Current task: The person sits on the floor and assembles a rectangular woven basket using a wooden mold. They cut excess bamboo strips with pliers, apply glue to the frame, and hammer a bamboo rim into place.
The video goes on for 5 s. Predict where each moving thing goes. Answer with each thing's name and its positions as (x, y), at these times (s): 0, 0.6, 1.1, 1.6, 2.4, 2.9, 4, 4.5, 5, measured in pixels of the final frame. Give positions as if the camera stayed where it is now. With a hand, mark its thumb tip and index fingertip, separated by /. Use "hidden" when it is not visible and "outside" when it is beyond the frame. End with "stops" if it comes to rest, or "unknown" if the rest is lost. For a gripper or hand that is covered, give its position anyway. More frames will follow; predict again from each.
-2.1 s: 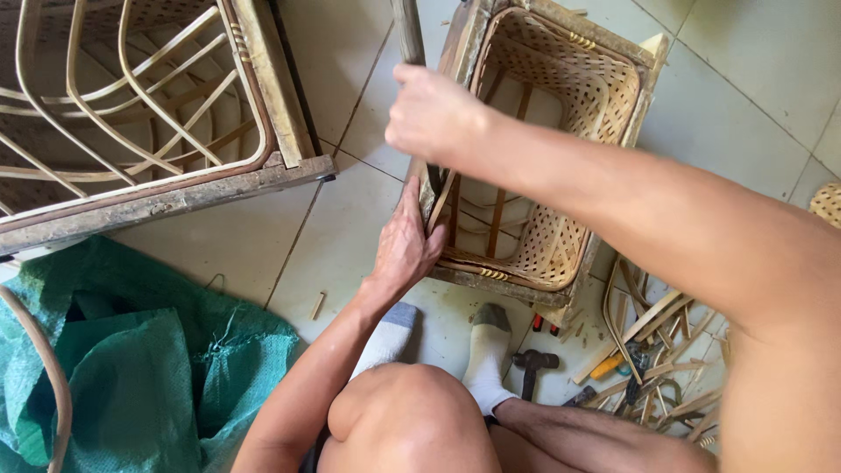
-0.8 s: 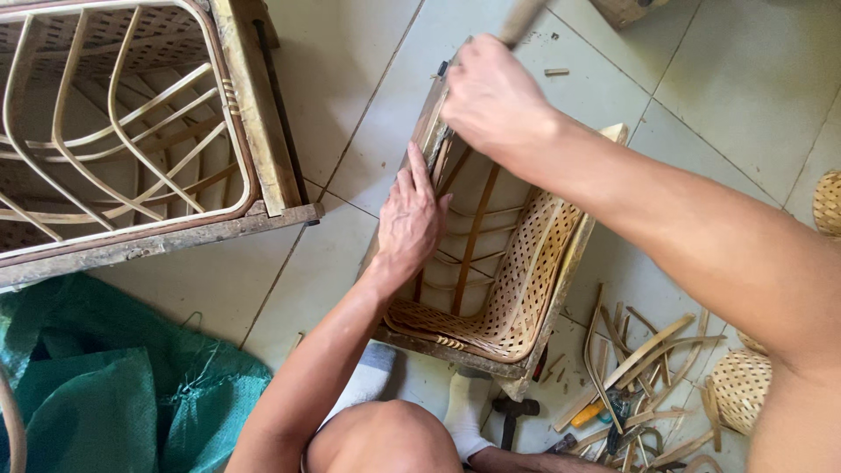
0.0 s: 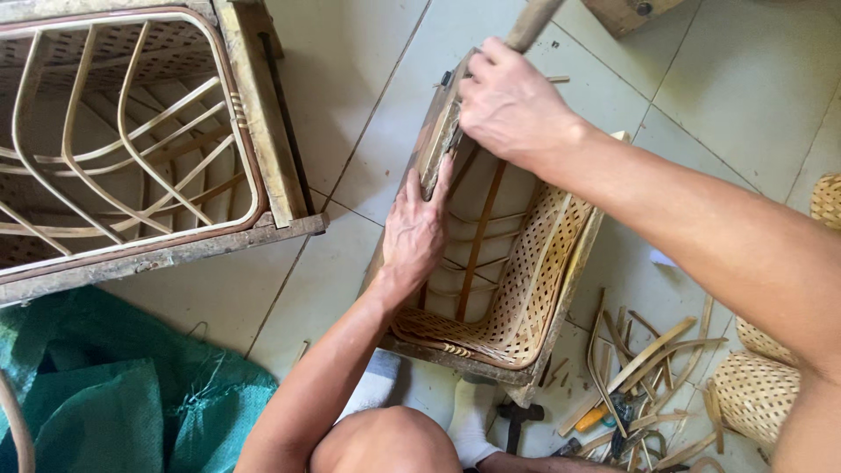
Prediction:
long-handled knife: (495, 72) (456, 74) (647, 27) (614, 88) (543, 49) (564, 42) (699, 195) (701, 210) (632, 308)
left hand: (428, 215)/(444, 153) (439, 213)/(443, 154) (445, 206)/(417, 162) (435, 204)/(426, 141) (436, 200)/(432, 135) (436, 207)/(429, 142) (559, 172)/(524, 138) (559, 169)/(527, 130) (563, 286)/(543, 250)
right hand: (490, 112)/(504, 103) (452, 96)/(471, 102) (552, 62)/(552, 68) (536, 105)/(541, 103) (519, 80)/(527, 70) (524, 74)/(530, 74) (636, 181)/(634, 176) (649, 188)/(650, 192) (613, 254)/(606, 268)

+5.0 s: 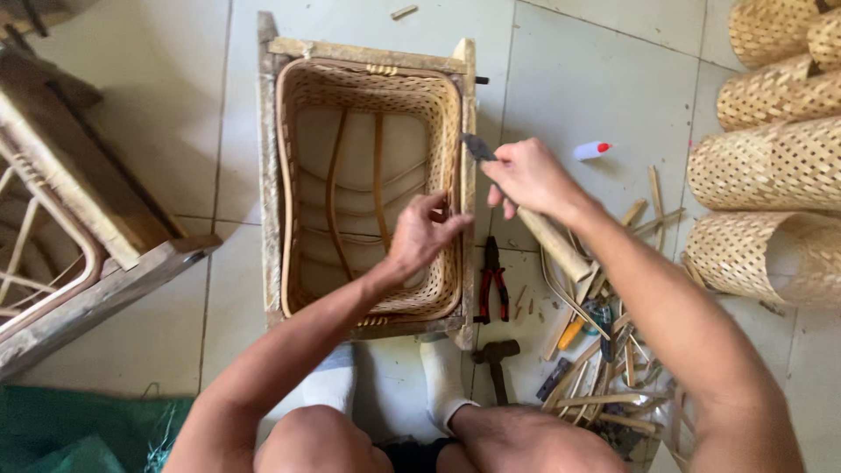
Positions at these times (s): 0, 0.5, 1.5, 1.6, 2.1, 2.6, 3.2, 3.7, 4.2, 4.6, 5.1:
long-handled knife: (528, 213) (515, 221) outside outside (251, 47) hidden hidden hidden hidden hidden hidden
green woven sack: (85, 434) (85, 434) (85, 434) (85, 434) (85, 434) (85, 434) (85, 434) outside outside outside outside
left hand: (467, 218)/(443, 189) (470, 221)/(450, 196) (304, 185)/(272, 135) (303, 186)/(272, 133) (302, 182)/(239, 133) (296, 185)/(238, 144) (275, 261)/(208, 243) outside outside outside outside
right hand: (486, 166)/(489, 183) (483, 179)/(487, 195) (300, 58)/(302, 52) (298, 57)/(301, 51) (244, 41)/(249, 40) outside (548, 257)/(572, 254) (516, 186)/(531, 166) (429, 167)/(432, 149) (402, 220)/(393, 204) (365, 299)/(353, 285)

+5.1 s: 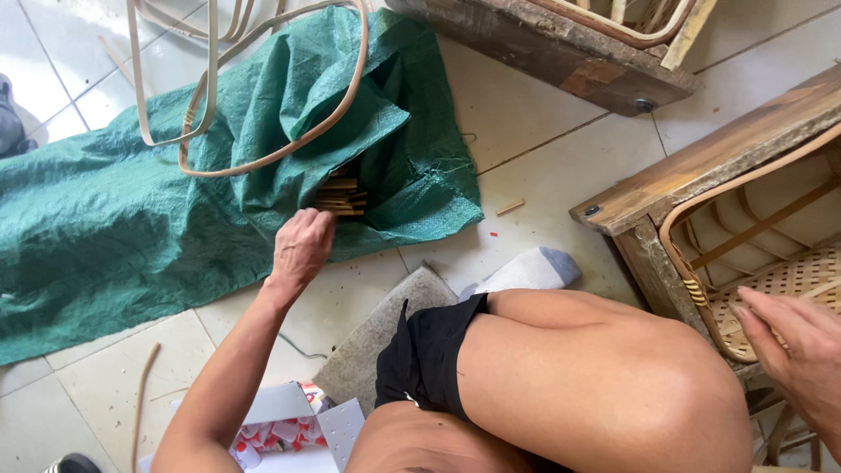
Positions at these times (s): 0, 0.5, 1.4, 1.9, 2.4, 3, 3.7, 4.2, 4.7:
long bamboo rim strip: hidden hidden (793, 290) (717, 399) outside outside (730, 347) (675, 327) (673, 318)
left hand: (328, 223)/(326, 221) (329, 210)/(336, 208) (574, 270)/(549, 294) (486, 201)/(473, 182) outside outside outside (817, 183)/outside (809, 180)/outside
right hand: (736, 310)/(746, 293) (745, 325)/(752, 299) outside outside outside outside outside outside outside

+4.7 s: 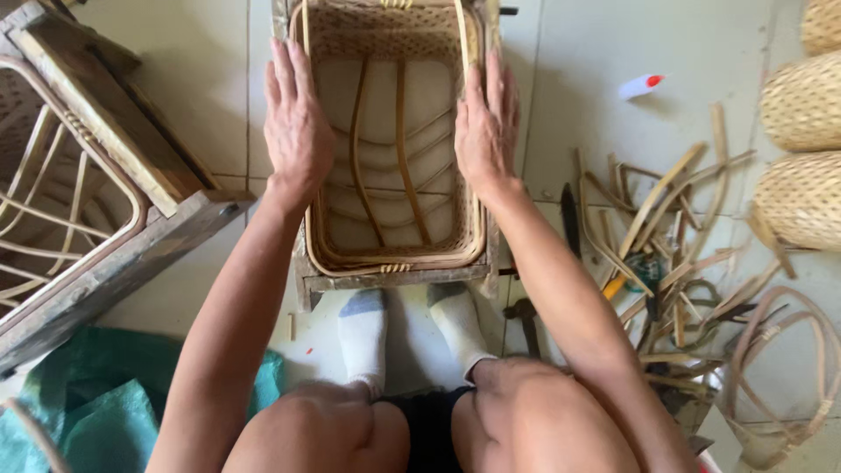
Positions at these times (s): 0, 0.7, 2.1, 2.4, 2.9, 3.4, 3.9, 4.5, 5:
long bamboo rim strip: (394, 261) (391, 266) (395, 278) (403, 268) (400, 265) (394, 277) (388, 284) (396, 288) (412, 278)
left hand: (308, 116)/(289, 44) (375, 262)/(324, 270) (463, 281)/(465, 277) (412, 63)/(421, 43) (376, 33)/(368, 38) (398, 46)/(403, 40) (420, 71)/outside (435, 73)/(403, 21) (310, 93)/(284, 30)
right hand: (462, 100)/(472, 55) (456, 121)/(474, 76) (461, 124)/(475, 84) (467, 123)/(478, 81) (441, 124)/(504, 57) (464, 113)/(507, 68) (448, 97)/(480, 82) (449, 74)/(478, 50) (337, 310)/(340, 267)

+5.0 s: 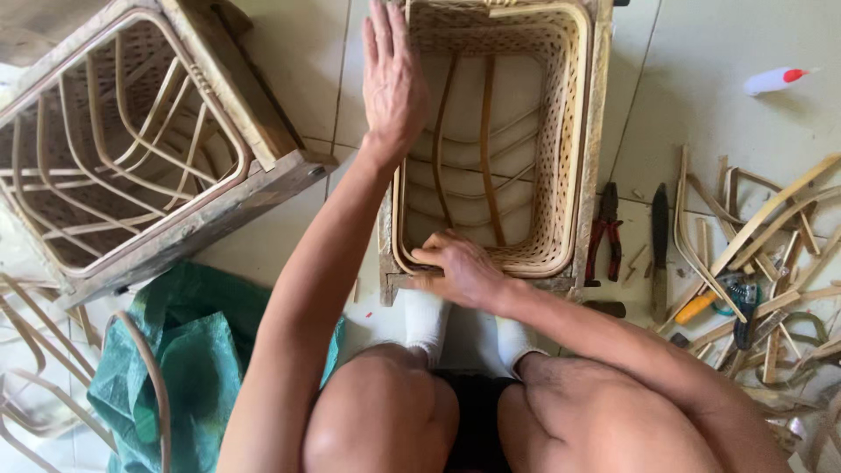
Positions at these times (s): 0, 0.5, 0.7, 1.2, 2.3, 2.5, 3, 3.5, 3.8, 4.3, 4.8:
left hand: (406, 73)/(390, 9) (403, 94)/(393, 22) (402, 93)/(394, 19) (399, 84)/(386, 14) (405, 37)/(377, 16) (406, 33)/(378, 11) (400, 38)/(378, 21) (406, 40)/(384, 26) (407, 36)/(388, 37) (399, 39)/(379, 23) (403, 43)/(385, 8)
right hand: (409, 290)/(416, 249) (420, 298)/(420, 259) (417, 303)/(421, 255) outside (434, 15)/outside outside (391, 210)/(414, 228) (416, 287)/(421, 264) (429, 293)/(421, 257) (475, 289)/(476, 253) (649, 259)/(652, 259)

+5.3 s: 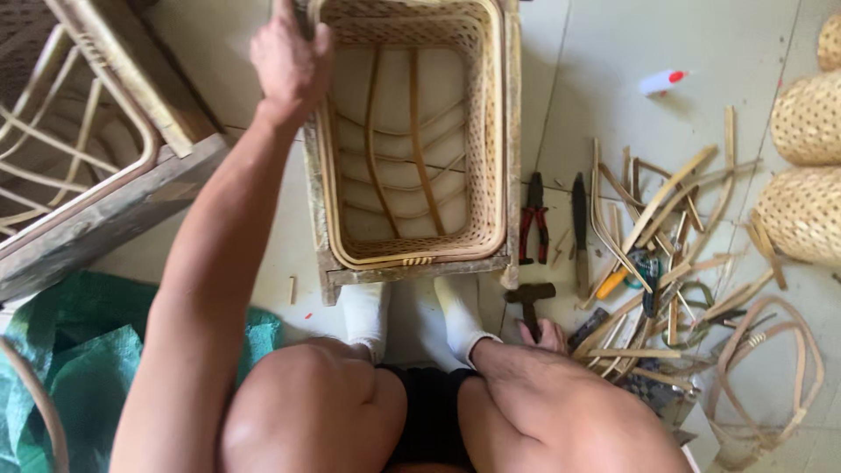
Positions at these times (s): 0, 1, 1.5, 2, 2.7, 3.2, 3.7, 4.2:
hammer: (530, 307) (455, 273) (537, 287) (511, 282) (385, 281) (539, 296) (534, 276) (534, 276)
left hand: (322, 25)/(295, 11) (320, 23)/(299, 20) (329, 27)/(306, 26) (323, 26)/(298, 23) (321, 30)/outside (323, 26)/outside (326, 30)/outside (328, 17)/outside
right hand: (528, 404)/(514, 383) (479, 292)/(471, 263) (542, 297)/(548, 281) (525, 298)/(526, 277) (409, 298)/(399, 270) (559, 307)/(558, 310) (525, 127)/(534, 112) (441, 3)/outside

